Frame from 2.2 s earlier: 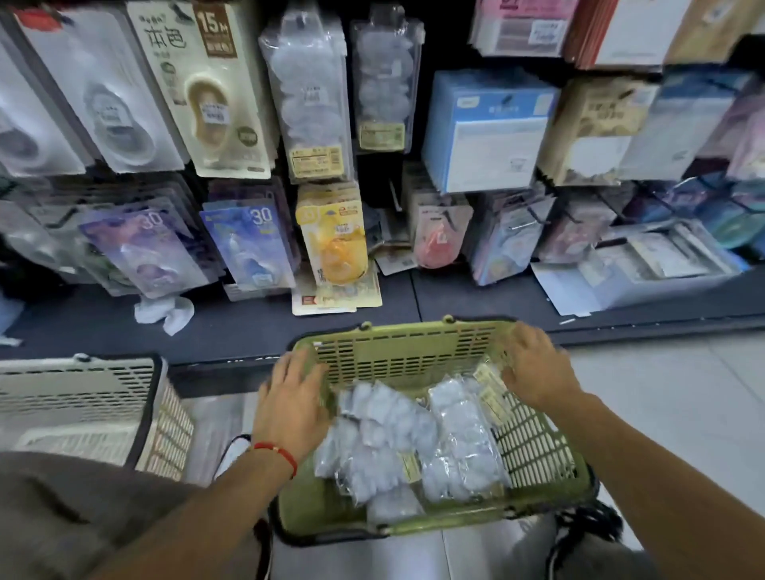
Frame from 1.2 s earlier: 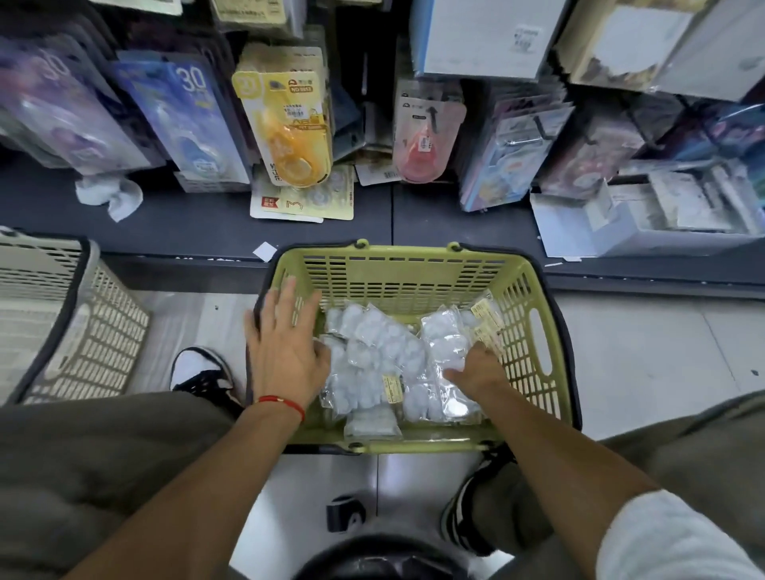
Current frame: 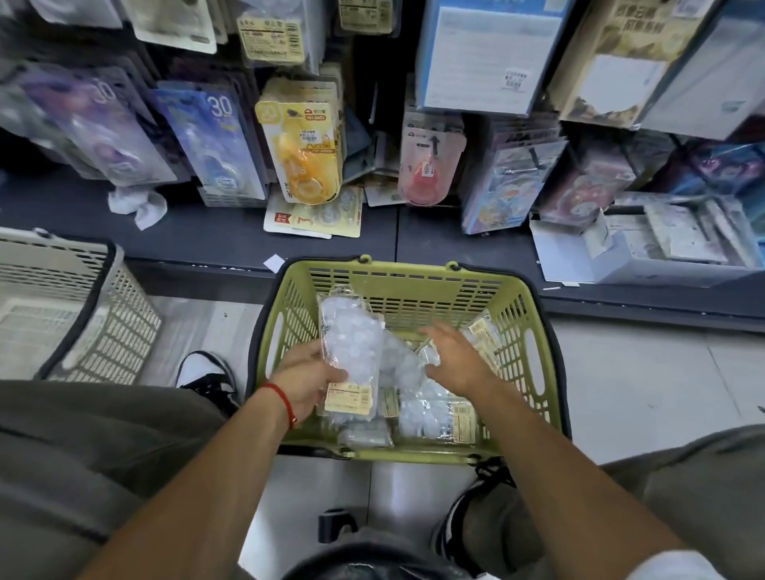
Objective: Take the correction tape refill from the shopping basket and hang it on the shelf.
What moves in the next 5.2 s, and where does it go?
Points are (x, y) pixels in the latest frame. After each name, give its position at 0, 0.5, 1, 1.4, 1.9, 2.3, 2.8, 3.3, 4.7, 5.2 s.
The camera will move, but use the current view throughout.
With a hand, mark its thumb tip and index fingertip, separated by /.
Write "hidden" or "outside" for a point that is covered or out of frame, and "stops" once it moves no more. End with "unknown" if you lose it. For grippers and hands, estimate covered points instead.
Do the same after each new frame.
clear correction tape refill pack: (351, 353) (310, 321) (328, 322) (293, 315) (322, 360) (254, 287) (268, 285) (253, 303) outside outside
clear correction tape refill pack: hidden (333, 334) (350, 335) (330, 326) (349, 354) (280, 298) (293, 294) (286, 312) (249, 18) outside
clear correction tape refill pack: (412, 365) (373, 352) (380, 330) (373, 314) (365, 348) (296, 296) (311, 295) (302, 313) (280, 18) outside
clear correction tape refill pack: hidden hidden hidden hidden hidden (381, 353) (374, 358) (410, 322) outside outside
left hand: (345, 380)/(349, 351) (323, 351)/(307, 331) (358, 332)/(321, 331) (340, 334)/(327, 317) (350, 340)/(352, 328) (294, 298)/(277, 292) (304, 302)/(296, 303) (298, 317)/(282, 311) outside outside
right hand: (426, 368)/(418, 326) (403, 365)/(395, 345) (385, 339)/(387, 347) (384, 323)/(376, 307) (375, 346)/(385, 321) (391, 340)/(393, 328) (380, 383)/(384, 355) (436, 331)/(415, 326) outside outside

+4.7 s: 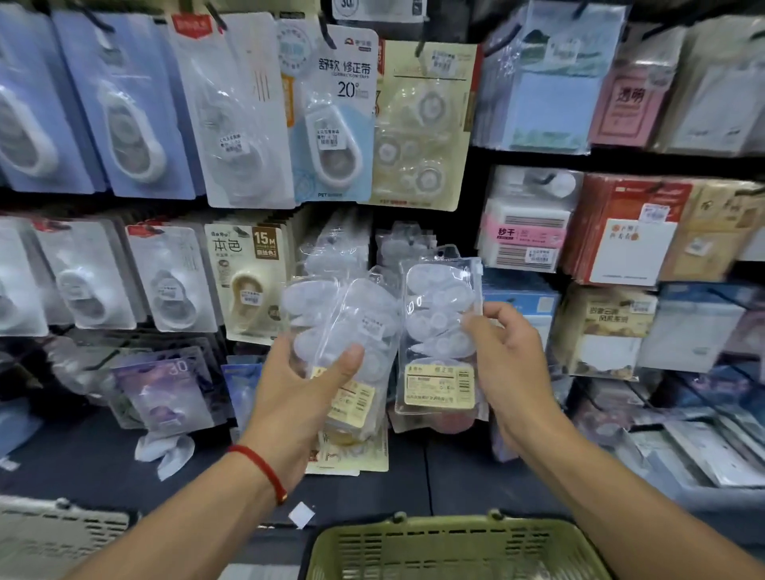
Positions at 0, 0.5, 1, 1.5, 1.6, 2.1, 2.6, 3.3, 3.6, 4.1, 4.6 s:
clear correction tape refill pack: (308, 329) (264, 316) (254, 315) (298, 331) (307, 334) (288, 328) (269, 324) (313, 340) (317, 339) (339, 344) (408, 315)
clear correction tape refill pack: (335, 353) (296, 337) (286, 336) (326, 351) (335, 353) (345, 350) (331, 338) (407, 329) (417, 314) (405, 276) hidden
clear correction tape refill pack: (359, 353) (323, 336) (311, 335) (354, 351) (370, 355) (417, 313) (417, 302) (405, 248) hidden hidden hidden
clear correction tape refill pack: (440, 338) (414, 311) (412, 285) (402, 264) (402, 264) hidden hidden hidden hidden hidden hidden
left hand: (362, 351)/(334, 324) (324, 337)/(283, 302) (316, 331)/(274, 307) (356, 356)/(323, 330) (369, 361)/(336, 334) (320, 329)/(307, 317) (304, 324)/(287, 307) (337, 345)/(319, 314) (335, 350)/(316, 316) (348, 364)/(336, 331) (374, 383)/(370, 333)
right hand: (465, 313)/(457, 320) (440, 284)/(430, 293) (442, 275)/(423, 281) (380, 353)/(382, 362) (376, 349)/(376, 354) (427, 296)/(422, 306) (437, 287)/(418, 294) (408, 320)/(415, 341) (423, 294)/(415, 303) (392, 344)/(394, 335) (422, 307)/(412, 319)

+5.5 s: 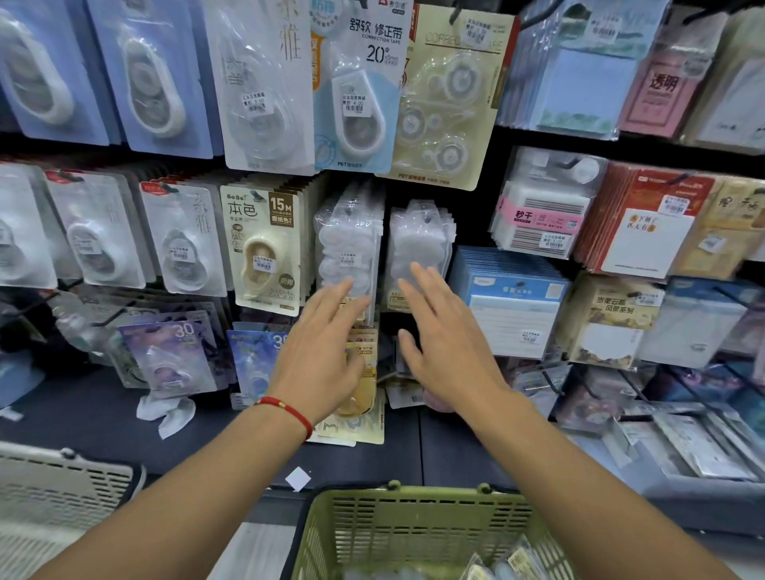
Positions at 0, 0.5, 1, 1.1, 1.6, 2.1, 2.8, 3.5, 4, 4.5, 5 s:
clear correction tape refill pack: (418, 257) (415, 230) (413, 248) stops
clear correction tape refill pack: hidden hidden outside outside outside outside outside outside (329, 551) (344, 495) (337, 300)
clear correction tape refill pack: hidden hidden outside outside outside outside outside outside (343, 552) (363, 488) (362, 306)
clear correction tape refill pack: hidden hidden outside outside outside outside outside outside (355, 550) (380, 492) (385, 317)
clear correction tape refill pack: hidden hidden hidden hidden hidden hidden hidden outside (436, 567) (408, 503) (415, 333)
left hand: (355, 347)/(367, 290) (336, 356)/(361, 290) (343, 470)/(370, 425) (338, 539)/(360, 491) outside outside outside outside (357, 573)/(344, 550) (396, 515)/(363, 456) (392, 336)/(356, 298)
right hand: (405, 327)/(408, 277) (407, 292)/(401, 238) (443, 428)/(430, 426) (474, 487)/(463, 484) outside outside outside (416, 559)/outside (447, 548)/(450, 542) (391, 431)/(405, 413) (430, 334)/(419, 340)

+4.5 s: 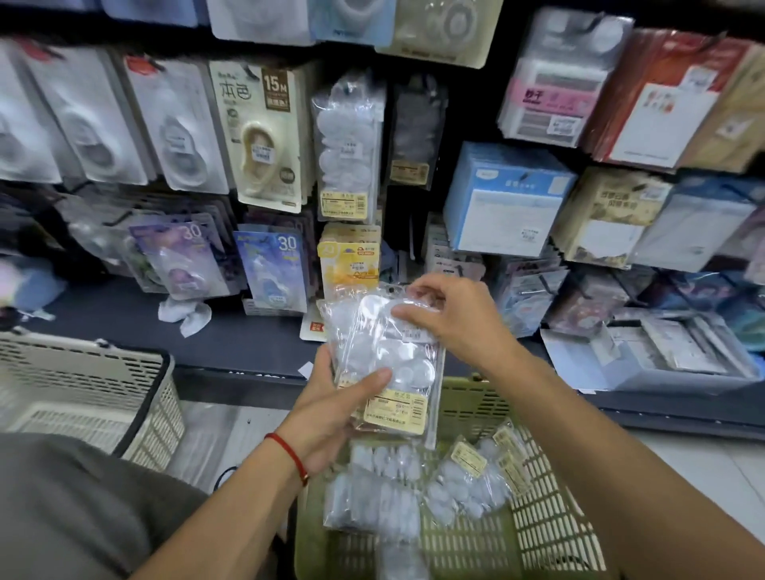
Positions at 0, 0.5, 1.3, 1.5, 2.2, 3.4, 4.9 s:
clear correction tape refill pack: (347, 347) (336, 171) (279, 144) (302, 159) (290, 150) (351, 189) (419, 127)
clear correction tape refill pack: (365, 356) (362, 191) (301, 163) (326, 179) (313, 172) (421, 157) hidden
clear correction tape refill pack: (380, 359) (384, 195) (322, 168) (352, 182) (427, 166) hidden hidden
clear correction tape refill pack: (404, 368) (414, 216) (427, 173) (423, 137) hidden hidden hidden
left hand: (394, 377)/(366, 338) (391, 215)/(356, 186) (329, 182)/(284, 140) (355, 199)/(310, 152) (330, 178)/(303, 147) (349, 206)/(344, 169) (344, 230)/(369, 177)
right hand: (390, 312)/(404, 299) (429, 220)/(418, 228) (445, 163)/(442, 181) (420, 188)/(426, 180) (452, 140)/(447, 153) (437, 169)/(443, 162) (401, 195)/(404, 140)

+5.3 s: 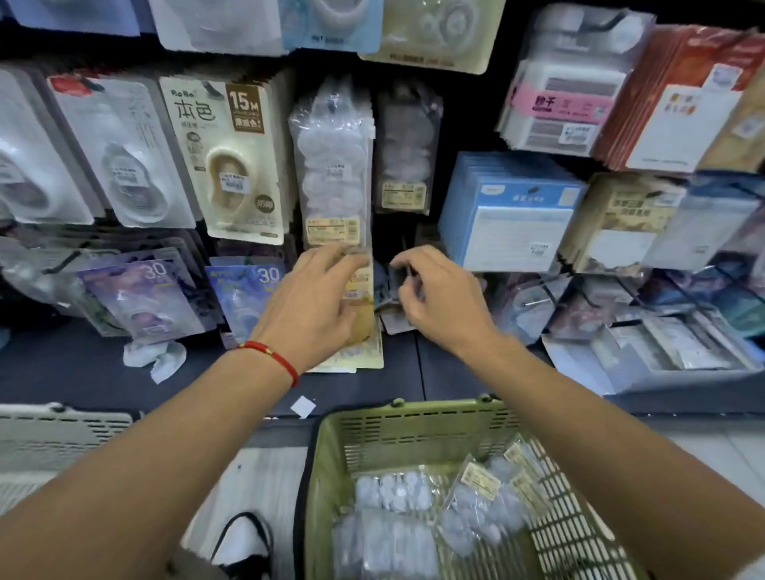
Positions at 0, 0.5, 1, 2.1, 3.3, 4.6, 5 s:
clear correction tape refill pack: (469, 505) (469, 505) (492, 515) (482, 364) (441, 195) (418, 97) hidden
clear correction tape refill pack: (512, 502) (512, 502) (516, 499) (477, 382) (335, 216) (426, 200) (422, 113)
clear correction tape refill pack: (512, 466) (512, 466) (513, 472) (430, 358) (291, 211) (318, 224) (390, 227)
left hand: (340, 305)/(361, 259) (392, 551)/(409, 512) (401, 543)/(409, 515) (450, 362)/(428, 337) (318, 205)/(276, 158) (321, 207)/(291, 167) (384, 240)/(360, 179)
right hand: (408, 279)/(395, 263) (499, 516)/(467, 493) (494, 514)/(485, 478) (472, 353)/(460, 342) (452, 158)/(443, 154) (451, 174)/(454, 164) (419, 199)/(410, 216)

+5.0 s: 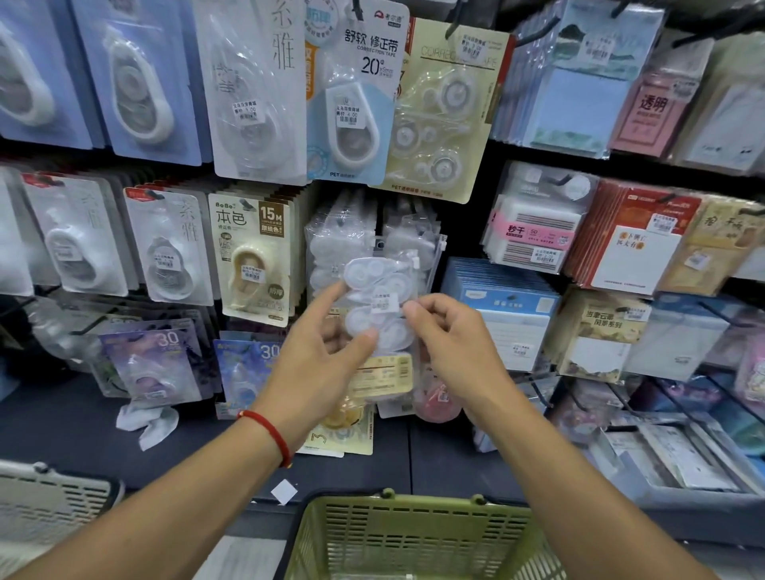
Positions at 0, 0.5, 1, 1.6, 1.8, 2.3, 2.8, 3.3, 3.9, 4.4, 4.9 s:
clear correction tape refill pack: (380, 325) (411, 299) (407, 260) (404, 267) stops
clear correction tape refill pack: outside outside outside outside outside outside outside (411, 507) (451, 487) (439, 380) (425, 304)
clear correction tape refill pack: outside outside outside outside outside outside outside (401, 531) (429, 504) (393, 383) (336, 328)
left hand: (373, 336)/(358, 284) (381, 346)/(372, 294) (332, 348)/(351, 286) (321, 384)/(346, 335) (311, 471)/(336, 440) outside outside (382, 543)/(387, 567) (426, 467)/(427, 412) (398, 379)/(393, 361) (337, 320)/(319, 303)
right hand: (407, 303)/(398, 317) (444, 276)/(431, 290) (405, 327)/(389, 274) (411, 342)/(398, 324) (413, 452)/(402, 449) outside outside (388, 555)/(400, 485) (445, 518)/(437, 464) (434, 372)/(431, 358) (424, 292)/(428, 277)

